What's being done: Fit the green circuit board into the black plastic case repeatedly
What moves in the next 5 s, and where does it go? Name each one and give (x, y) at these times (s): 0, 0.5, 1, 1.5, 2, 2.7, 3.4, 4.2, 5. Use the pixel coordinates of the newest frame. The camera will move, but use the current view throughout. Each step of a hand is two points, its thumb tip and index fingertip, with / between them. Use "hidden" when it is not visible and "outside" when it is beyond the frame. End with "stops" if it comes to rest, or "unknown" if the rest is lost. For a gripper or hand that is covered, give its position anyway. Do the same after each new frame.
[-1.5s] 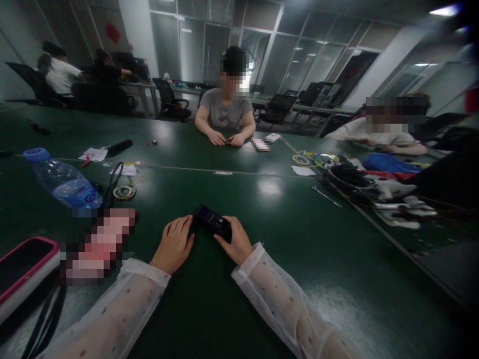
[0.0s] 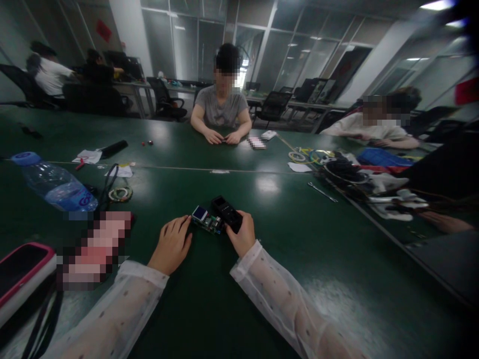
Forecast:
black plastic case: (227, 214) (227, 213) (226, 213) (229, 210) (223, 211) (212, 222) (211, 223) (211, 222) (230, 207)
right hand: (229, 224)/(235, 211) (229, 223)/(237, 209) (228, 225)/(234, 210) (229, 220)/(240, 207) (227, 225)/(237, 209) (217, 233)/(222, 215) (214, 235)/(219, 214) (215, 236)/(219, 216) (231, 220)/(242, 206)

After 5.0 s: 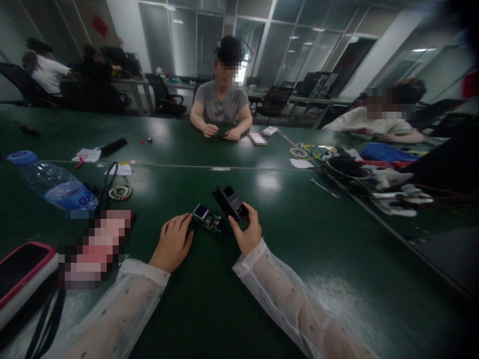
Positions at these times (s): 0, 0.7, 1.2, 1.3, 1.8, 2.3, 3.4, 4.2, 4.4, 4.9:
black plastic case: (231, 204) (227, 212) (227, 213) (227, 213) (228, 213) (215, 213) (212, 221) (230, 207) stops
right hand: (232, 218)/(243, 204) (230, 221)/(238, 205) (227, 224)/(235, 206) (226, 224)/(235, 206) (229, 222)/(237, 207) (223, 227)/(229, 208) (213, 233)/(221, 211) (231, 218)/(241, 204) (231, 218)/(240, 206) (231, 218)/(246, 203)

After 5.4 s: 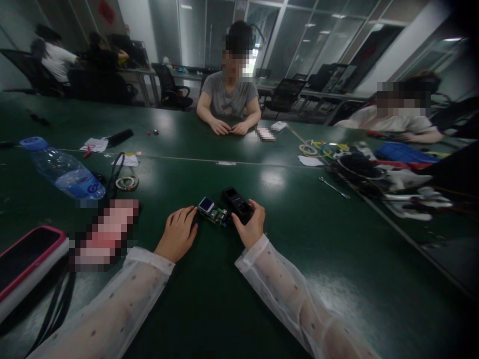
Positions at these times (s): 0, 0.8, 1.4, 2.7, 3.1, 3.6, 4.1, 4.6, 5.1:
black plastic case: (238, 205) (220, 208) (216, 215) (218, 212) (239, 200) (240, 204) (240, 204) (222, 204) (217, 212)
right hand: (236, 214)/(250, 200) (225, 222)/(232, 203) (219, 227)/(226, 205) (223, 224)/(228, 205) (241, 211)/(252, 199) (240, 211)/(255, 198) (239, 212)/(253, 199) (230, 218)/(240, 201) (223, 225)/(229, 208)

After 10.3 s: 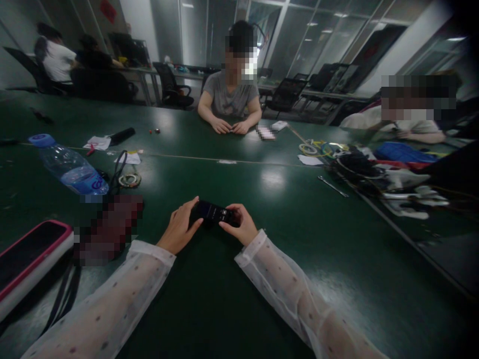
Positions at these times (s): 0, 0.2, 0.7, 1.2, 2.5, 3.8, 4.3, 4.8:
black plastic case: (217, 213) (219, 212) (220, 211) (221, 212) (239, 202) stops
left hand: (201, 220)/(199, 199) (201, 220)/(200, 200) (201, 222)/(202, 207) (200, 221)/(203, 207) (201, 224)/(204, 210) stops
right hand: (220, 224)/(228, 210) (221, 224)/(228, 209) (221, 223)/(229, 208) (221, 222)/(230, 208) (240, 210)/(249, 200) stops

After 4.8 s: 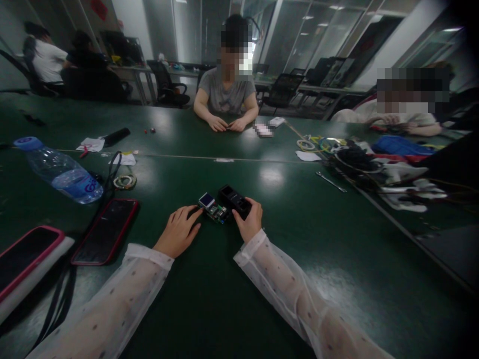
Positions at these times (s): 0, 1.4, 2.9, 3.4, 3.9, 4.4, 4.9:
black plastic case: (235, 201) (216, 210) (216, 213) (216, 212) (216, 212) (216, 213) (218, 209)
left hand: (199, 224)/(204, 210) (199, 224)/(200, 213) (198, 224)/(201, 206) (198, 224)/(201, 204) (197, 224)/(201, 206) (198, 224)/(197, 202) (199, 224)/(201, 212)
right hand: (236, 210)/(245, 198) (216, 222)/(225, 204) (219, 223)/(220, 205) (217, 223)/(220, 204) (218, 224)/(221, 205) (217, 223)/(221, 206) (219, 221)/(226, 205)

